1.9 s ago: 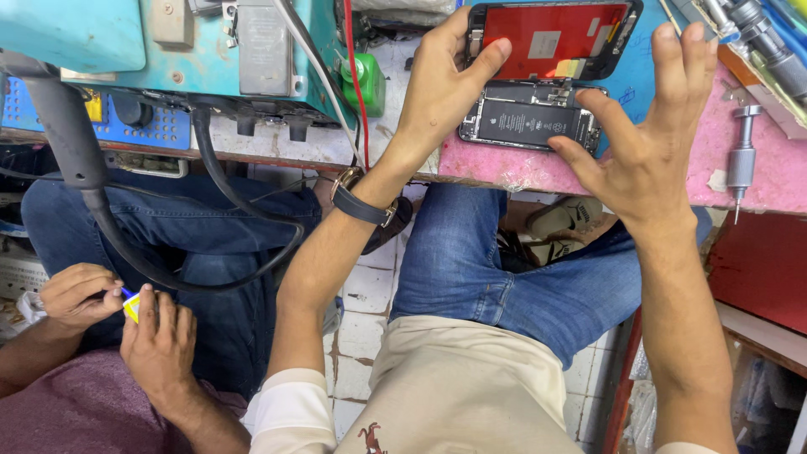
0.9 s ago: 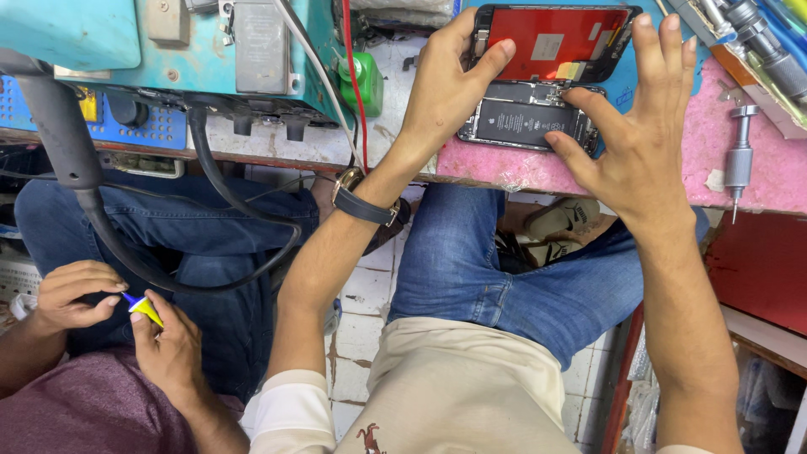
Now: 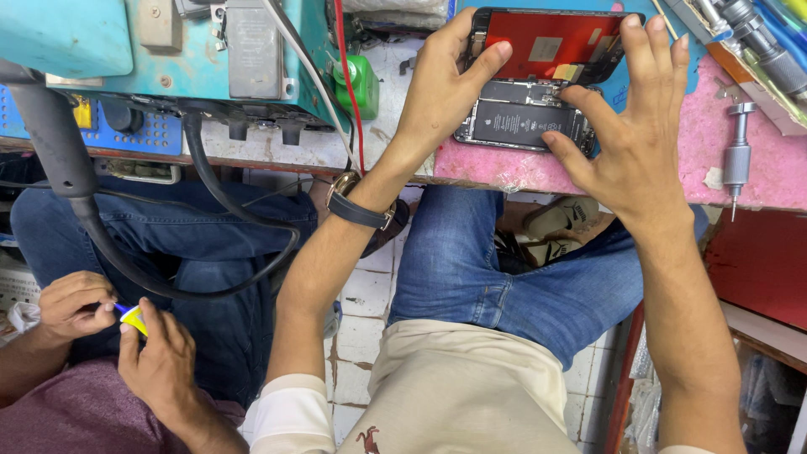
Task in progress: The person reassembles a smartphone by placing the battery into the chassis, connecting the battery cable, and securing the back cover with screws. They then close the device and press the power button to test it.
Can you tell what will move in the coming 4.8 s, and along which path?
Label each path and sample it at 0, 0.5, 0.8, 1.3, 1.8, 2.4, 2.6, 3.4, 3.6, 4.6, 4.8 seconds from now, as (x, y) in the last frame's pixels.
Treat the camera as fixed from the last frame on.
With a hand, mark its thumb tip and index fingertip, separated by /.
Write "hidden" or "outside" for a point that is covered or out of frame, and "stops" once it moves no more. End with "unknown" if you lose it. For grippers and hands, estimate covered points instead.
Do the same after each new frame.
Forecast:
left hand: (509, 46)/(507, 32) (508, 47)/(508, 20) (508, 48)/(509, 9) (506, 49)/(507, 23) (508, 48)/(507, 23) (505, 48)/(507, 26) stops

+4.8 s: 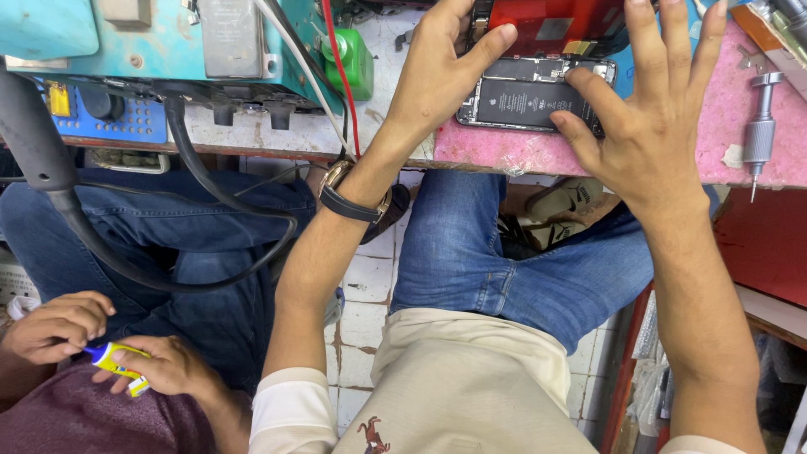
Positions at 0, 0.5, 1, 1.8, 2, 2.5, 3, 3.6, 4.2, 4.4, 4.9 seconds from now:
phone screen with red backing: (556, 23) (555, 23) (553, 24) (552, 32) (554, 33) (551, 31) (548, 34) (551, 36) (556, 36) (556, 35) (556, 45)
left hand: (511, 33)/outside (510, 32)/(510, 2) (507, 33)/(509, 2) (507, 36)/(506, 10) (508, 36)/(506, 22) (504, 35)/(503, 21) (501, 40)/(496, 27) (505, 40)/(504, 25) (506, 44)/(495, 22) (481, 50)/(472, 18) (468, 82)/(478, 39)
right hand: (553, 122)/(574, 85) (551, 137)/(574, 88) (554, 139)/(581, 85) (544, 137)/(572, 82) (544, 137)/(575, 79) (543, 138)/(571, 72) (543, 145)/(569, 83) (541, 144)/(567, 86) (642, 73)/(660, 20) (635, 70)/(658, 26) (632, 86)/(664, 34)

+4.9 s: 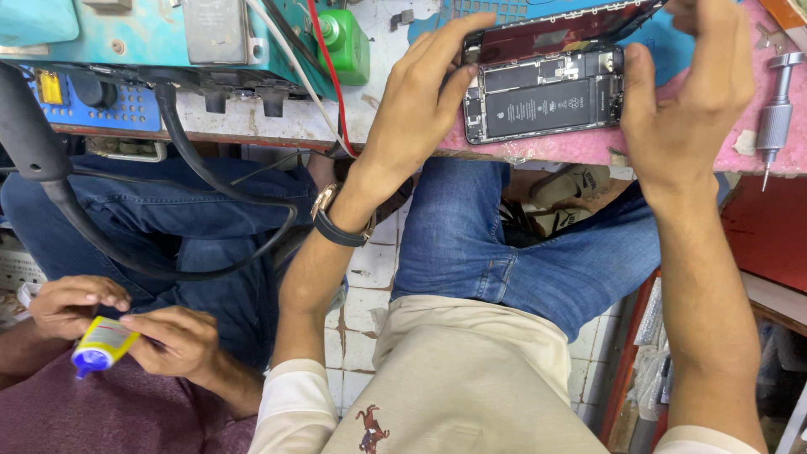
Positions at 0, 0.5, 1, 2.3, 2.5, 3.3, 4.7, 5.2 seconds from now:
phone screen with red backing: (564, 28) (558, 26) (558, 22) (556, 31) (550, 32) (556, 35) (551, 22) (532, 29)
left hand: (471, 67)/(482, 21) (472, 73)/(469, 22) (472, 72)/(472, 44) (477, 79)/(490, 43) (474, 79)/(487, 43) (474, 80)/(485, 47) (469, 77)/(478, 34) (464, 77)/(470, 36)
right hand: (643, 72)/(679, 17) (568, 120)/(588, 76) (547, 135)/(583, 79) (483, 133)/(494, 87) (487, 134)/(499, 88) (478, 148)/(485, 89) (431, 165)/(489, 87) (440, 171)/(493, 96)

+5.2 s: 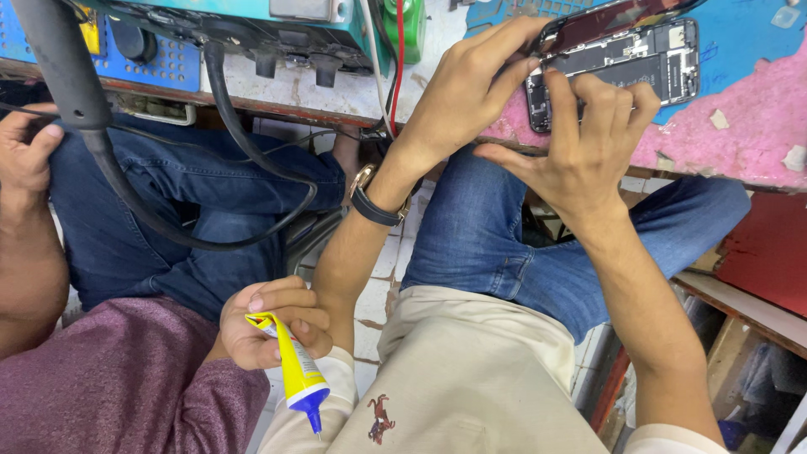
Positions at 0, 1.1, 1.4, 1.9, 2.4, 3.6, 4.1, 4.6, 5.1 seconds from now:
phone screen with red backing: (618, 18) (652, 18) (655, 17) (656, 9) (657, 17) (664, 22) (667, 19) (656, 25) (662, 21)
left hand: (534, 62)/(550, 19) (544, 66)/(571, 28) (546, 64)/(569, 29) (544, 63)/(568, 24) (544, 68)/(565, 30) (543, 70)/(568, 31) (543, 68)/(570, 32) (540, 72)/(569, 37) (545, 70)/(570, 29)
right hand: (490, 159)/(559, 85) (490, 145)/(564, 75) (489, 146)/(563, 76) (490, 152)/(559, 75) (487, 155)/(553, 81) (484, 151)/(559, 86) (487, 155)/(558, 83) (479, 153)/(554, 85) (497, 166)/(553, 107)

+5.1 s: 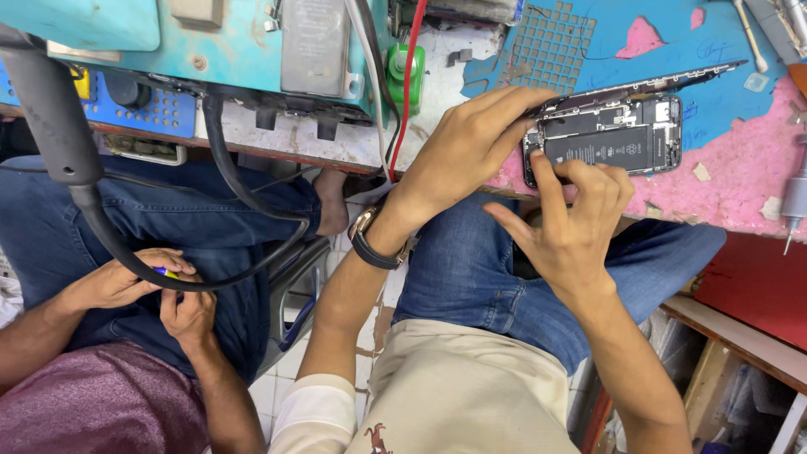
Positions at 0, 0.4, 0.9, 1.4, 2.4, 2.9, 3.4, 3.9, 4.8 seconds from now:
phone screen with red backing: (633, 90) (637, 87) (632, 103) (641, 104) (637, 90) (640, 88) (637, 88) (630, 96) (625, 95)
left hand: (530, 125)/(552, 92) (534, 120)/(552, 87) (531, 119)/(555, 81) (532, 116)/(557, 78) (534, 103)/(552, 65) (532, 104)/(555, 62) (529, 102)/(559, 64) (525, 107)/(560, 68) (529, 112)/(557, 69)
right hand: (487, 207)/(538, 156) (706, 141)/(779, 86) (715, 109)/(723, 93) (666, 152)/(716, 131) (612, 188)/(707, 146) (524, 171)/(552, 122) (521, 167)/(548, 116) (519, 167)/(547, 125) (506, 177)/(545, 125)

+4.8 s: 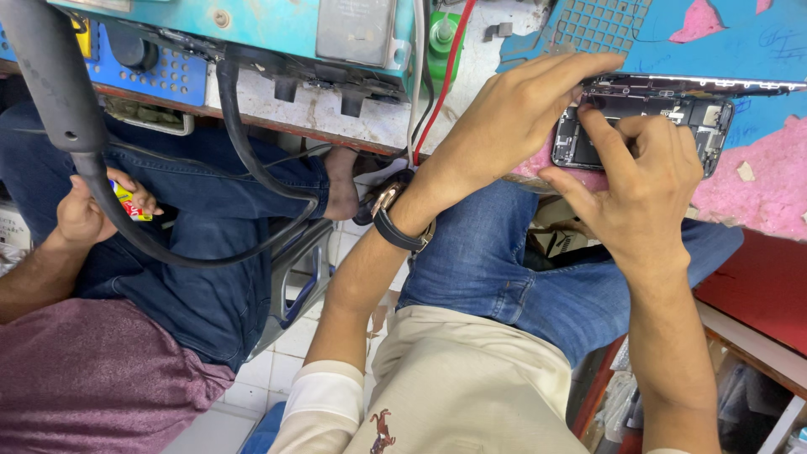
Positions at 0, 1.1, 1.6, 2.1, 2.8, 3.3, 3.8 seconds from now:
phone screen with red backing: (690, 87) (703, 92) (686, 84) (685, 89) (672, 100) (669, 95) (660, 85)
left hand: (573, 100)/(614, 53) (575, 95)/(620, 57) (572, 98)/(610, 52) (567, 99)/(603, 56) (557, 97)/(588, 67) (564, 92)/(570, 74) (563, 85)/(568, 66)
right hand: (539, 170)/(589, 116) (514, 181)/(591, 118) (515, 182)/(586, 105) (486, 183)/(573, 105) (469, 175)/(574, 106) (516, 204)/(600, 147) (534, 187)/(579, 114)

